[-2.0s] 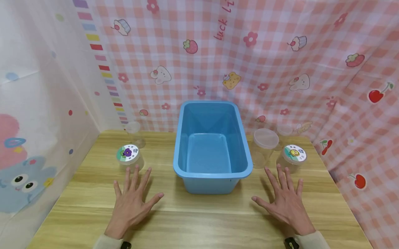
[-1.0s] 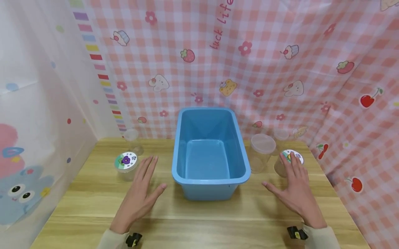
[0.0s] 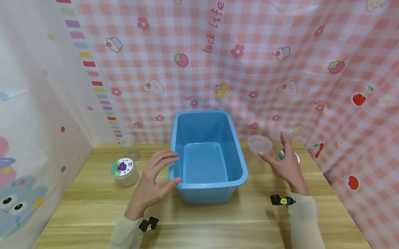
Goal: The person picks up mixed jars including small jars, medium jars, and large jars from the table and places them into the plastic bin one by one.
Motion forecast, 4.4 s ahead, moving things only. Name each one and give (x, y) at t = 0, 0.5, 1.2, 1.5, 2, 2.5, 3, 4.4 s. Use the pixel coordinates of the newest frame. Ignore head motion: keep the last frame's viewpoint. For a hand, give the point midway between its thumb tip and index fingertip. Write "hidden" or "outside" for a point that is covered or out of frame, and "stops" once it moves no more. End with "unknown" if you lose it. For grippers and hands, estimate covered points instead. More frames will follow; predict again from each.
large clear plastic jar: (257, 154) (257, 154) (257, 155) (257, 154) (260, 148) (263, 143) (264, 138) (225, 144)
left hand: (180, 167) (182, 176) (181, 186) stops
right hand: (268, 141) (262, 144) (257, 145) (257, 144) (261, 140) (263, 137) (262, 140) (223, 146)

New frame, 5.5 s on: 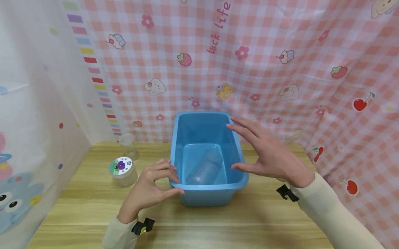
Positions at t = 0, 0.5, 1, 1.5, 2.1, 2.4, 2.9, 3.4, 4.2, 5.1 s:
right hand: (229, 148) (243, 143) (260, 143) (281, 139) (291, 144) (294, 147) (292, 151) (288, 154) (283, 160) (283, 159)

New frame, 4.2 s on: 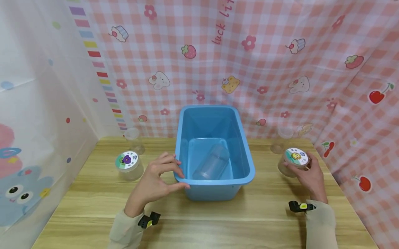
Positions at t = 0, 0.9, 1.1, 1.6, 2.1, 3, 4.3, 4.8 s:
medium jar with sunflower lid: (293, 162) (293, 161) (292, 160) (290, 157) (288, 154) (284, 147) (265, 134) (252, 126)
right hand: (291, 156) (291, 155) (291, 154) (288, 151) (286, 148) (280, 143) (263, 134) (253, 127)

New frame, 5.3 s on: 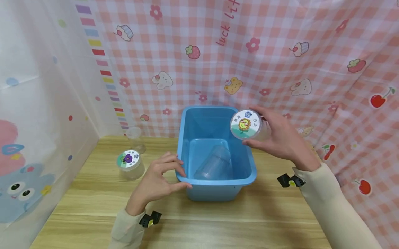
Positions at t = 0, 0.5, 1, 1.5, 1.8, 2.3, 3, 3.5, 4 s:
medium jar with sunflower lid: (249, 127) (234, 125) (222, 131) (214, 142) stops
right hand: (243, 126) (229, 125) (221, 127) (225, 126) (234, 120) (253, 113) (275, 113) (280, 118) (281, 124)

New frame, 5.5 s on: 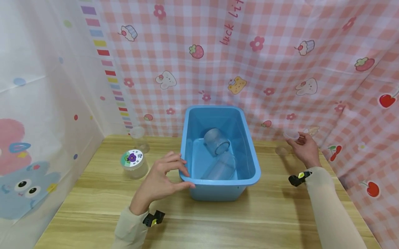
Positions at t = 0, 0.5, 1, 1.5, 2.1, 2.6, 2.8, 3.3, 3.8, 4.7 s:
small clear plastic jar: (287, 143) (287, 144) (286, 144) (284, 144) (284, 139) (281, 133) (280, 131) (277, 128) (272, 123) (249, 117)
right hand: (287, 135) (288, 135) (287, 134) (285, 134) (286, 130) (283, 125) (281, 124) (278, 121) (273, 118) (247, 116)

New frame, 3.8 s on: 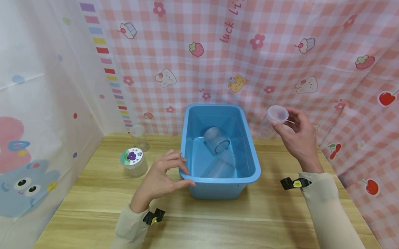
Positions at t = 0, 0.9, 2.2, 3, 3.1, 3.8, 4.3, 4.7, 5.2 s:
small clear plastic jar: (272, 122) (249, 115) (206, 166) stops
left hand: (191, 179) (190, 179) (191, 179) (191, 179) (191, 179) (191, 178) (191, 178) (190, 169) (180, 157)
right hand: (273, 117) (247, 114) (232, 135) (240, 163) (241, 166) (242, 180) stops

